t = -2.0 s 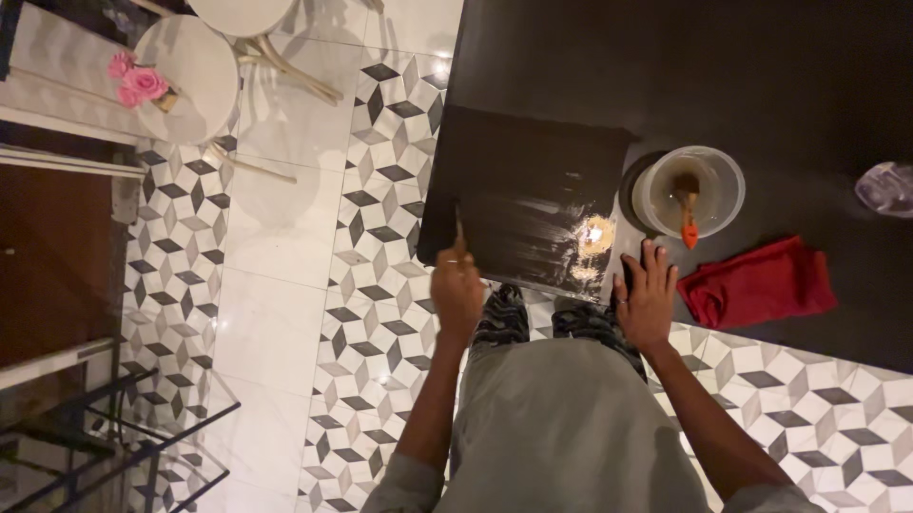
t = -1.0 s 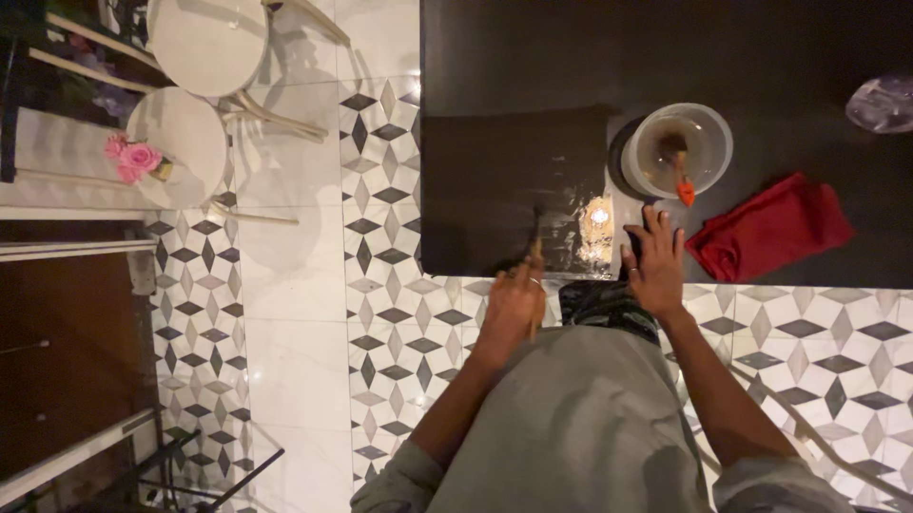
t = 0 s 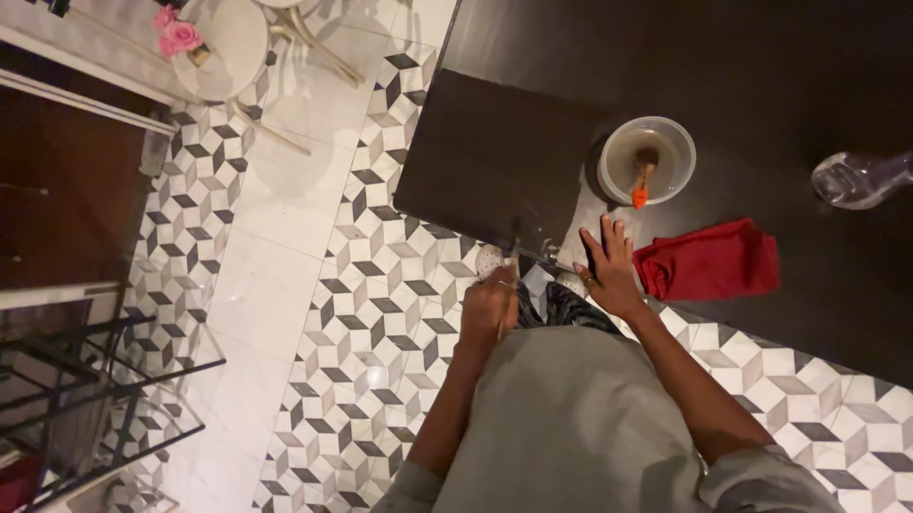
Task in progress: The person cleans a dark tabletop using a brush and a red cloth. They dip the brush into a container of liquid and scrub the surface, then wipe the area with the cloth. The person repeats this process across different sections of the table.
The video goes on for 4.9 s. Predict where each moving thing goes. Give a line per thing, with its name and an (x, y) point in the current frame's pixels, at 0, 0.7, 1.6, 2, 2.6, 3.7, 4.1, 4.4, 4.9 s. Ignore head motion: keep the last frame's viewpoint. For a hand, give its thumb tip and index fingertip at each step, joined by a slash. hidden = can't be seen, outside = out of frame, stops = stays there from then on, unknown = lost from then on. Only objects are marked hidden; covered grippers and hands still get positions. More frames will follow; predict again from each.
long wooden-handled brush: (512, 271) (522, 285) (503, 275) (541, 268) (552, 268) (526, 120) (511, 119) (558, 132) (603, 137)
left hand: (514, 290)/(512, 289) (511, 301)/(512, 288) (504, 288)/(501, 273) (540, 286)/(538, 272) (549, 293)/(552, 270) (529, 129)/(529, 109) (516, 126)/(517, 111) (560, 142)/(564, 123) (600, 152)/(607, 134)
right hand: (576, 267)/(584, 231) (579, 271)/(585, 235) (581, 270)/(585, 234) (579, 271)/(585, 236) (576, 273)/(581, 236) (670, 219)/(655, 220) (614, 245)/(624, 240) (613, 249)/(622, 236) (614, 245)/(624, 232)

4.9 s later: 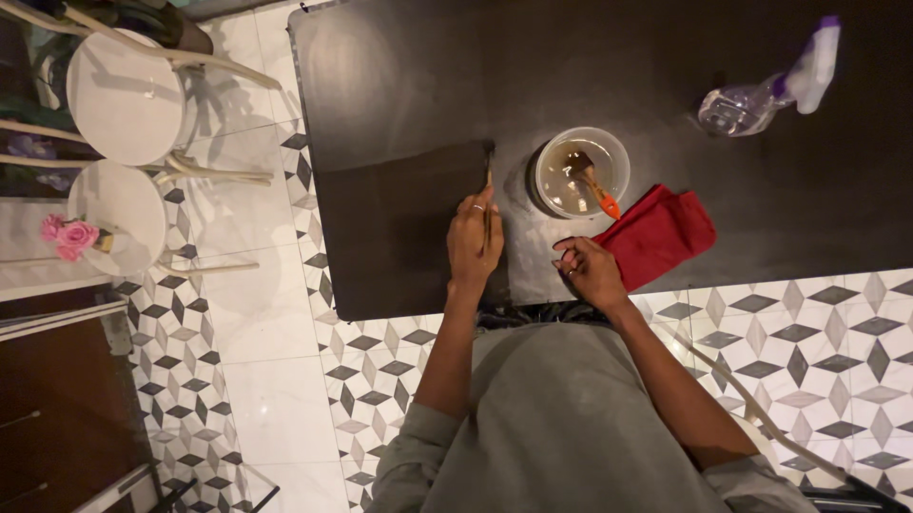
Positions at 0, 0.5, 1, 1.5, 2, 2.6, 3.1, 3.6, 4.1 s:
long wooden-handled brush: (488, 192) (497, 274) (489, 244) (486, 260) (479, 269) (442, 243) (477, 222) (487, 196) (446, 192)
left hand: (492, 208)/(491, 187) (499, 289)/(499, 264) (496, 267)/(492, 242) (489, 279)/(488, 254) (483, 294)/(481, 271) (451, 258)/(446, 235) (483, 237)/(481, 214) (492, 210)/(488, 190) (448, 208)/(447, 188)

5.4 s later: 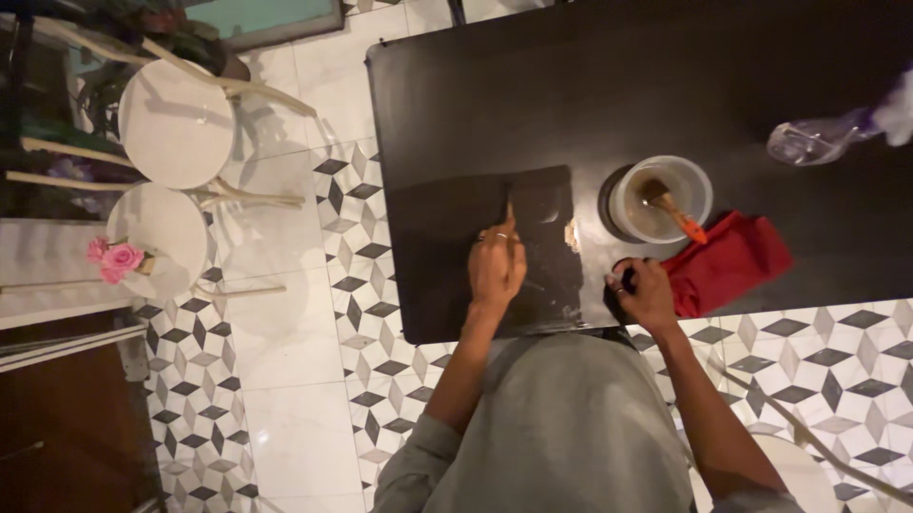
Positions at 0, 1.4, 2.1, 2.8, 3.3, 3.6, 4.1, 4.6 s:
long wooden-handled brush: (509, 228) (661, 244) (679, 244) (664, 241) stops
paintbrush with orange-tipped handle: (673, 211) (673, 211) (687, 225) (606, 223) (519, 247) (417, 271) (486, 262) (470, 297)
left hand: (515, 238)/(513, 218) (688, 271)/(663, 238) (678, 256)/(685, 227) (593, 232)/(592, 224) (495, 263)/(502, 255) (401, 284)/(403, 278) (499, 285)/(489, 258) (457, 310)/(459, 299)
right hand: (608, 281)/(619, 271) (685, 265)/(673, 259) (691, 239)/(689, 256) (696, 269)/(682, 280) (645, 297)/(646, 282) (634, 302)/(640, 280) (623, 305)/(631, 283) (610, 307)/(631, 282)

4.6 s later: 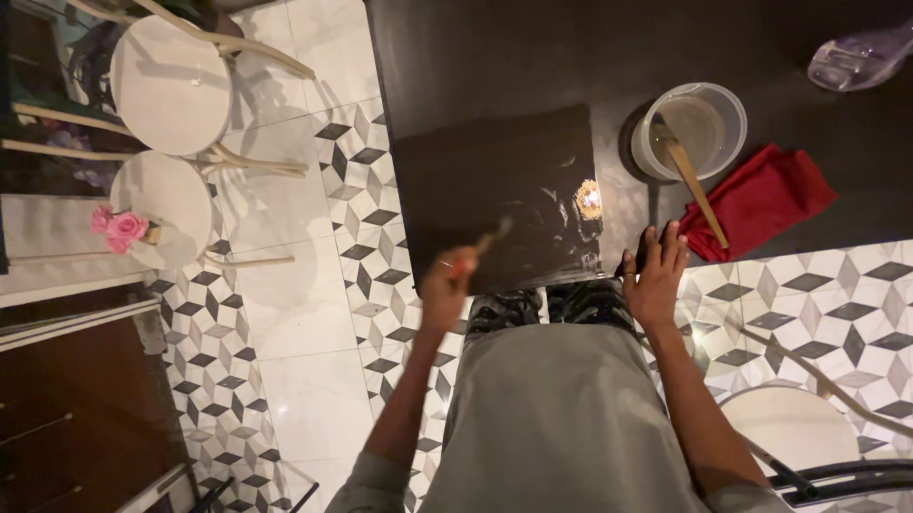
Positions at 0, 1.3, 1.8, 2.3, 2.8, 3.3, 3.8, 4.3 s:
paintbrush with orange-tipped handle: (482, 247) (399, 201) (397, 195) (413, 285) (432, 323) (450, 333) (443, 319) (421, 231)
left hand: (469, 261)/(471, 250) (417, 219)/(401, 202) (411, 209)/(398, 195) (423, 305)/(421, 301) (444, 338)/(442, 337) (457, 345)/(452, 342) (450, 342)/(451, 348) (431, 248)/(422, 231)

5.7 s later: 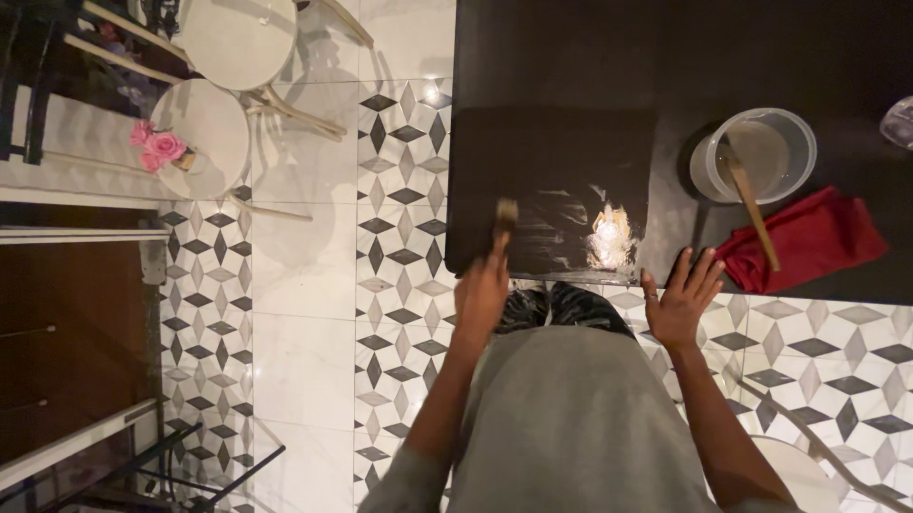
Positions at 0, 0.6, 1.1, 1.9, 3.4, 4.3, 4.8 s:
paintbrush with orange-tipped handle: (501, 237) (520, 194) (520, 309) (540, 259) (580, 213) (608, 220) (618, 280)
left hand: (505, 266)/(500, 237) (525, 215)/(520, 194) (525, 337)/(517, 323) (545, 285)/(536, 274) (586, 233)/(580, 214) (613, 242)/(608, 221) (621, 313)/(616, 282)
right hand: (645, 277)/(689, 250) (643, 277)/(688, 250) (640, 277)/(684, 249) (639, 277)/(684, 249) (636, 276)/(671, 242) stops

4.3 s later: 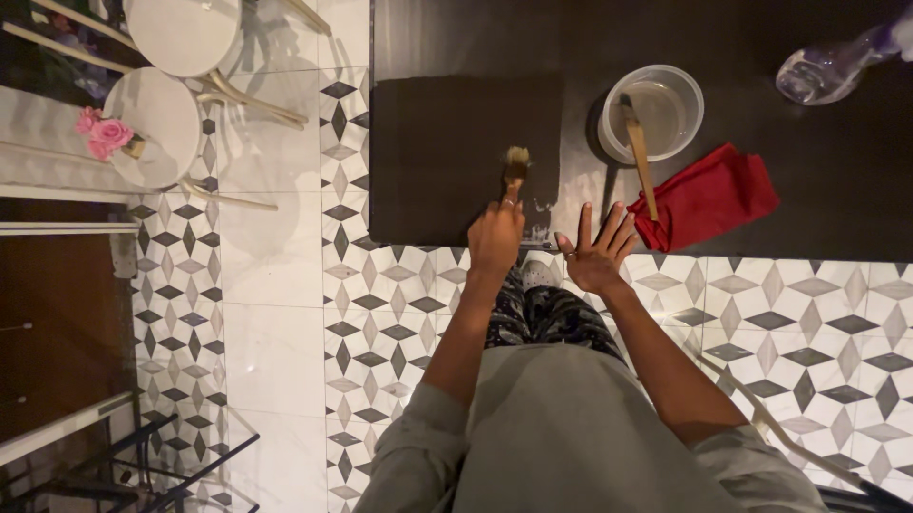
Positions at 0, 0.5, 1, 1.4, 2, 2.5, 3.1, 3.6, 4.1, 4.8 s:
paintbrush with orange-tipped handle: (514, 182) (525, 241) (534, 251) (543, 220) (525, 265) (399, 254) (477, 242) (399, 227) (526, 221) (358, 201)
left hand: (520, 205)/(514, 184) (529, 274)/(523, 244) (538, 279)/(532, 259) (547, 251)/(543, 237) (520, 301)/(520, 271) (415, 270)/(414, 280) (465, 257)/(460, 254) (408, 238)/(400, 219) (540, 225)/(537, 220) (359, 201)/(356, 199)

